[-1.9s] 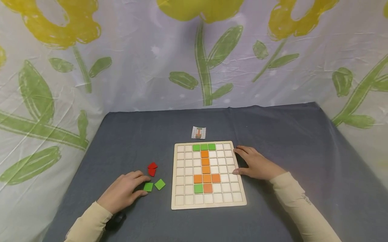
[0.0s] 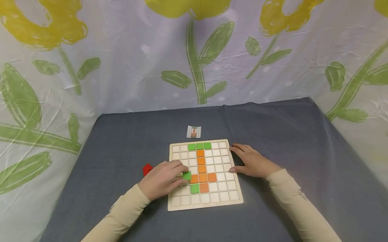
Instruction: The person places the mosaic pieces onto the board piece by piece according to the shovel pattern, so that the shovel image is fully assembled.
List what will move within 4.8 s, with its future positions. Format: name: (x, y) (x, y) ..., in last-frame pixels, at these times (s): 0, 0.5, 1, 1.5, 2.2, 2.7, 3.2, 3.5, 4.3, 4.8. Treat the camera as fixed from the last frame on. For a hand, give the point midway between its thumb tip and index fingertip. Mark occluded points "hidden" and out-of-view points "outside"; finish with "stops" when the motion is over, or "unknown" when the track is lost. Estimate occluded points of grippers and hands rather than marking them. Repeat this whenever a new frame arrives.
green square tile: (187, 176) (205, 183) (210, 186) (211, 188) stops
left hand: (184, 177) (201, 186) (205, 188) (206, 190) (204, 188) (207, 188) (208, 189) (208, 189) (207, 189) (191, 178)

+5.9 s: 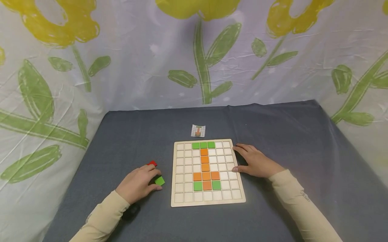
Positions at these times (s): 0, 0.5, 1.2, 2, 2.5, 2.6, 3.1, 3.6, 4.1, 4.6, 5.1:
green square tile: (159, 181) (162, 178) (179, 176) (203, 185) (208, 193) stops
left hand: (158, 181) (160, 179) (177, 177) (201, 185) (205, 193) (205, 194) (205, 196) (206, 197) (186, 175) (151, 168) (151, 169)

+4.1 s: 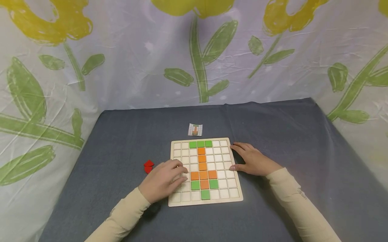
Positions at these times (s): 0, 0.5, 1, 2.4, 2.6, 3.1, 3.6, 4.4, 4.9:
red quarter-circle tile: (148, 170) (148, 171) (149, 171) (156, 173) (157, 174) (161, 171) (179, 179) (196, 197) (197, 197)
left hand: (183, 175) (148, 168) (147, 169) (154, 172) (154, 172) (160, 170) (178, 180) (194, 196) (195, 196)

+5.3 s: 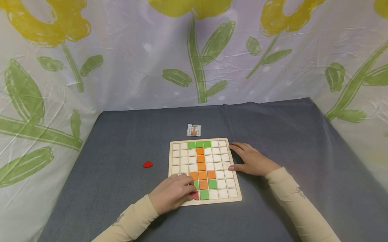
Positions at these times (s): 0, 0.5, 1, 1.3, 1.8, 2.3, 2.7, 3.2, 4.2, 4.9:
red quarter-circle tile: (148, 164) (148, 164) (148, 164) (149, 165) (149, 167) (154, 168) (154, 170) (162, 168) (200, 181) (211, 192)
left hand: (191, 194) (191, 192) (174, 173) (145, 161) (146, 164) (153, 167) (152, 169) (161, 167) (197, 180) (207, 193)

